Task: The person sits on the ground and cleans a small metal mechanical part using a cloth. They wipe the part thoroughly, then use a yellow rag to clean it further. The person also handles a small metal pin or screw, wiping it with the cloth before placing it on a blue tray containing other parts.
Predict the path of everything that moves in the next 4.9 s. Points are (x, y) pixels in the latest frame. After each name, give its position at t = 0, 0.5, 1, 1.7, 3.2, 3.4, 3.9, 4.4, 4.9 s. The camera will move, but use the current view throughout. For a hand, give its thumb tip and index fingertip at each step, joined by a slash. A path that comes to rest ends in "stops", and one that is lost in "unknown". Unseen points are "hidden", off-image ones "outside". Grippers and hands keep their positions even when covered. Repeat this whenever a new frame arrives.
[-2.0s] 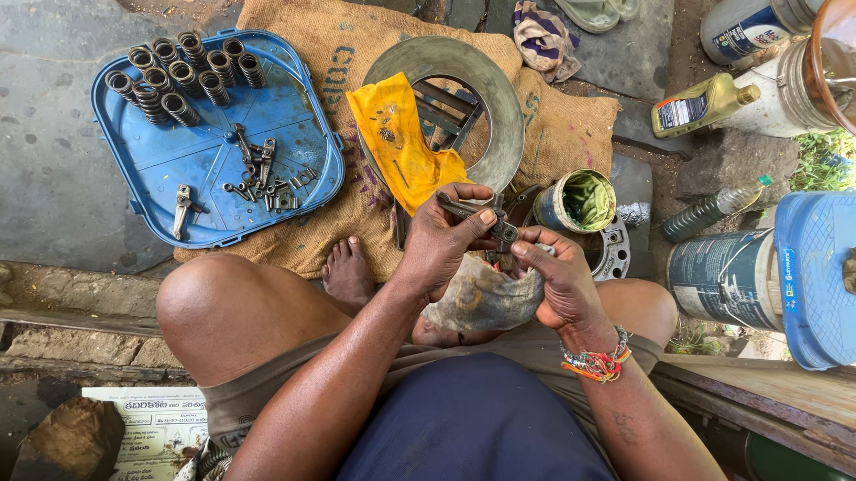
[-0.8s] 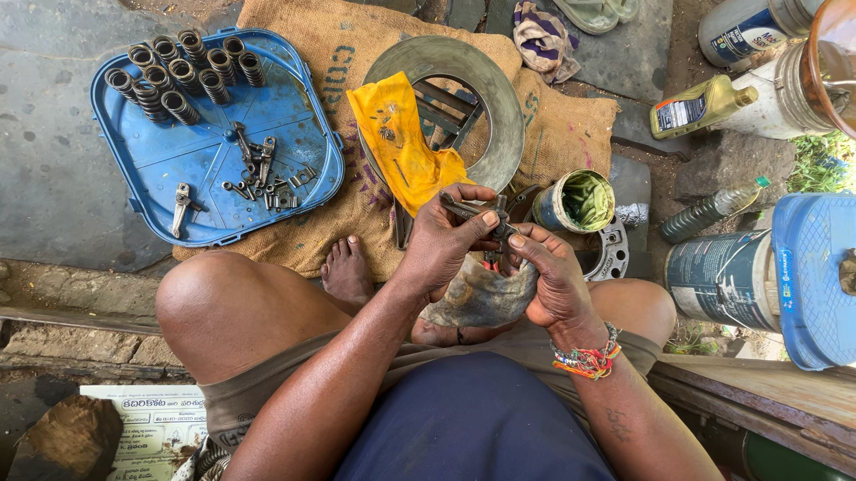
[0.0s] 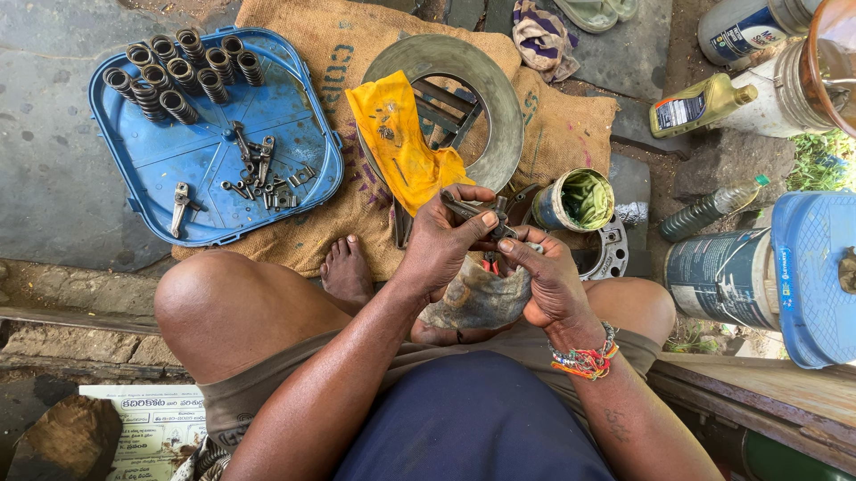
metal clutch release lever: (477, 216) (477, 216) (478, 217) (475, 217) (171, 207) (183, 217) (186, 214) (183, 216) (184, 208)
dirty grey cloth: (481, 295) (486, 291) (485, 290) (482, 293) (435, 271) (433, 269) (433, 277) (428, 277) (426, 280)
thin dark metal pin: hidden hidden (538, 238) (534, 244) (424, 236) (419, 239) (420, 243) (418, 245) (425, 251)
left hand: (492, 217)/(488, 198) (491, 212)/(486, 195) (495, 216)/(491, 200) (485, 209)/(480, 193) (161, 210)/(149, 218) (173, 216)/(161, 230) (177, 214)/(166, 226) (176, 217)/(162, 225) (166, 190)/(143, 195)
right hand: (506, 245)/(506, 240) (524, 239)/(514, 230) (517, 235)/(515, 232) (515, 244)/(509, 233) (441, 233)/(436, 234) (436, 232)/(432, 236) (437, 244)/(432, 248) stops

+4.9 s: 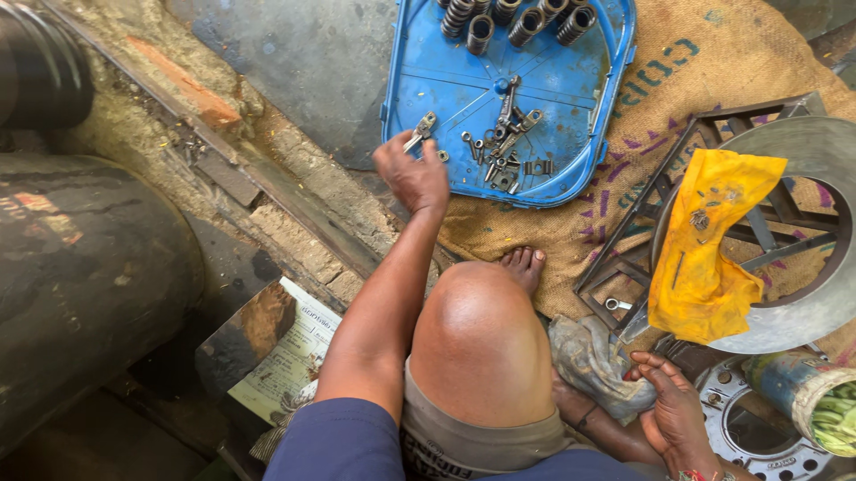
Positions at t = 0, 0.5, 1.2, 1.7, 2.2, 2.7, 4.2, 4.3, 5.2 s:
metal clutch release lever: (508, 106) (511, 96) (513, 104) (829, 193) (846, 371) (779, 390) (771, 442) (795, 446) (760, 393)
dirty grey cloth: (598, 366) (604, 375) (630, 353) (630, 353) (636, 338) outside outside outside outside
thin dark metal pin: (623, 351) hidden hidden (724, 326) hidden hidden (815, 448) stops
left hand: (430, 144)/(408, 136) (528, 133)/(522, 110) (552, 133)/(544, 123) outside outside outside outside outside (833, 473)/outside
right hand: (645, 365)/(635, 356) (676, 403)/(667, 385) (744, 367)/(762, 358) (732, 343)/(746, 330) (623, 368)/(637, 376) outside outside outside outside

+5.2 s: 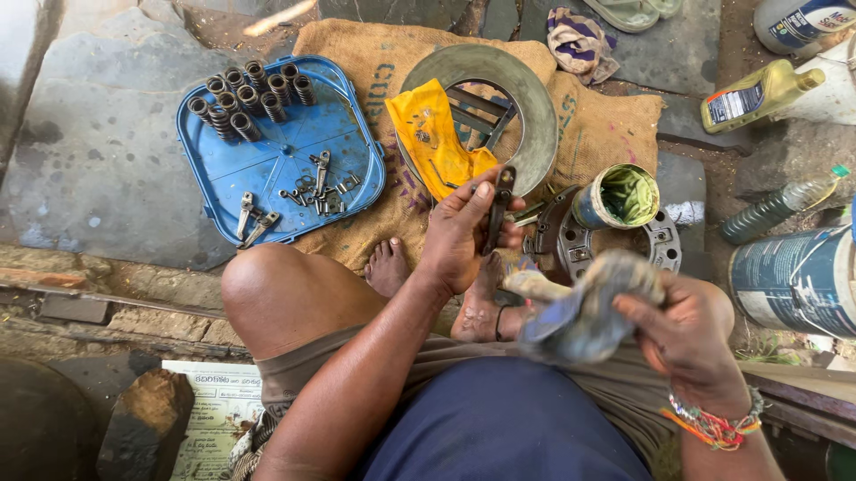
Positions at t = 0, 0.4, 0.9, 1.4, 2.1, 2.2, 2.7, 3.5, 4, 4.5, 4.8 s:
metal clutch release lever: (499, 207) (494, 256) (517, 215) (528, 224) (537, 252) (531, 246) (523, 259) (522, 246) (535, 220) (544, 233) (529, 242)
dirty grey cloth: (588, 307) (511, 237) (552, 256) (552, 239) (581, 237) (604, 236) (551, 242) (570, 263) (546, 260) (548, 272) (538, 248)
left hand: (483, 188)/(504, 171) (497, 217)/(517, 208) (499, 210)/(512, 197) (541, 231)/(534, 216) (550, 272)/(537, 222) (550, 268)/(533, 209) (536, 273)/(532, 219) (524, 271)/(525, 226) (539, 230)/(544, 221) (541, 252)/(533, 230) (531, 247)/(535, 254)
right hand: (599, 302)/(586, 280) (513, 256)/(518, 241) (567, 254)/(570, 224) (568, 183)/(554, 189) (608, 189)/(597, 185) (641, 199)/(636, 180) (549, 255)/(551, 253) (590, 234)/(577, 228) (553, 246)/(555, 230) (544, 261)/(558, 241) (546, 275)/(540, 269)

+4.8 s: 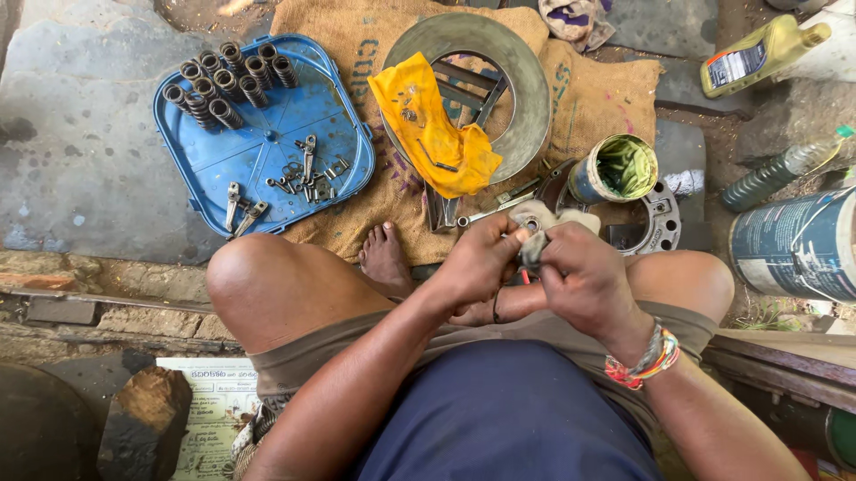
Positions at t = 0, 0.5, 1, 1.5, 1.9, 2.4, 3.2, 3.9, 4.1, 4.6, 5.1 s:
metal clutch release lever: (528, 228) (533, 233) (539, 233) (540, 233) (512, 210) (549, 237) (492, 232) (509, 250) (502, 238) (484, 237) (482, 230)
dirty grey cloth: (538, 234) (535, 273) (529, 285) (527, 307) (575, 261) (535, 277) (497, 253) (542, 259) (533, 253) (487, 291) (499, 289)
left hand: (531, 233)/(535, 240) (532, 235)/(531, 253) (539, 241)/(540, 241) (535, 251)/(538, 228) (504, 209)/(520, 203) (538, 245)/(544, 215) (465, 196)/(514, 213) (493, 206)/(534, 232) (472, 198)/(521, 218) (443, 185)/(509, 203) (451, 179)/(507, 211)
right hand: (547, 262)/(540, 256) (557, 265)/(556, 254) (557, 266)/(549, 259) (546, 259)/(558, 248) (609, 243)/(604, 231) (566, 224)/(554, 220) (510, 272)/(502, 258) (544, 243)/(547, 233) (526, 243)/(545, 212) (485, 288)/(489, 277) (512, 266)/(513, 255)

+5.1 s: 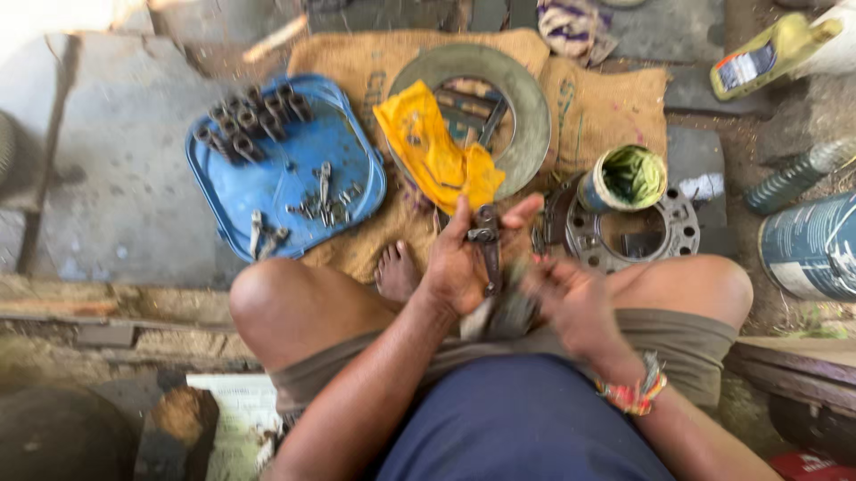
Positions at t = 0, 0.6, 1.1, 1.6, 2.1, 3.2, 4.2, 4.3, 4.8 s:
metal clutch release lever: (488, 244) (511, 256) (508, 256) (525, 249) (524, 250) (528, 256) (544, 259) (549, 241) (496, 117)
dirty grey cloth: (508, 302) (516, 273) (552, 278) (553, 283) (559, 264) (518, 262) (539, 298) (550, 277) (512, 141)
left hand: (456, 197)/(512, 225) (498, 224)/(512, 215) (482, 210)/(543, 224) (551, 274)/(556, 225) (554, 271)/(550, 250) (520, 275)/(514, 213) (559, 278)/(554, 247) (558, 265)/(554, 241) (510, 122)/(503, 120)
right hand: (520, 279)/(521, 268) (504, 268)/(511, 268) (578, 231)/(567, 233) (582, 243)/(575, 236) (575, 259)/(571, 247) (538, 258)/(539, 250) (571, 248)/(566, 242) (573, 219)/(572, 215) (518, 109)/(507, 80)

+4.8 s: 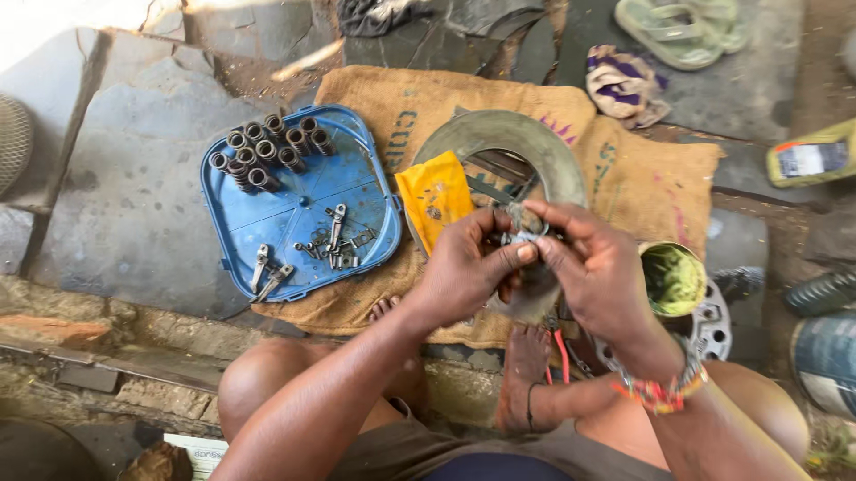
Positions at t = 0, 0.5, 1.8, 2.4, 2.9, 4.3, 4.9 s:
metal clutch release lever: (515, 238) (465, 203) (477, 262) (482, 253) (475, 253) (479, 252) (489, 271)
dirty grey cloth: (530, 278) (538, 303) (505, 271) (516, 290) (508, 297) (498, 307) (497, 312)
left hand: (530, 250)/(522, 240) (481, 215)/(469, 196) (472, 220)/(498, 205) (448, 223)/(507, 225) (458, 201)/(473, 211) (497, 254)/(484, 237) (476, 238)/(480, 232)
right hand: (540, 242)/(531, 206) (566, 255)/(559, 236) (510, 257)/(508, 236) (535, 245)/(529, 237) (526, 254)/(525, 242) (496, 270)/(499, 262) (496, 296)/(500, 267)

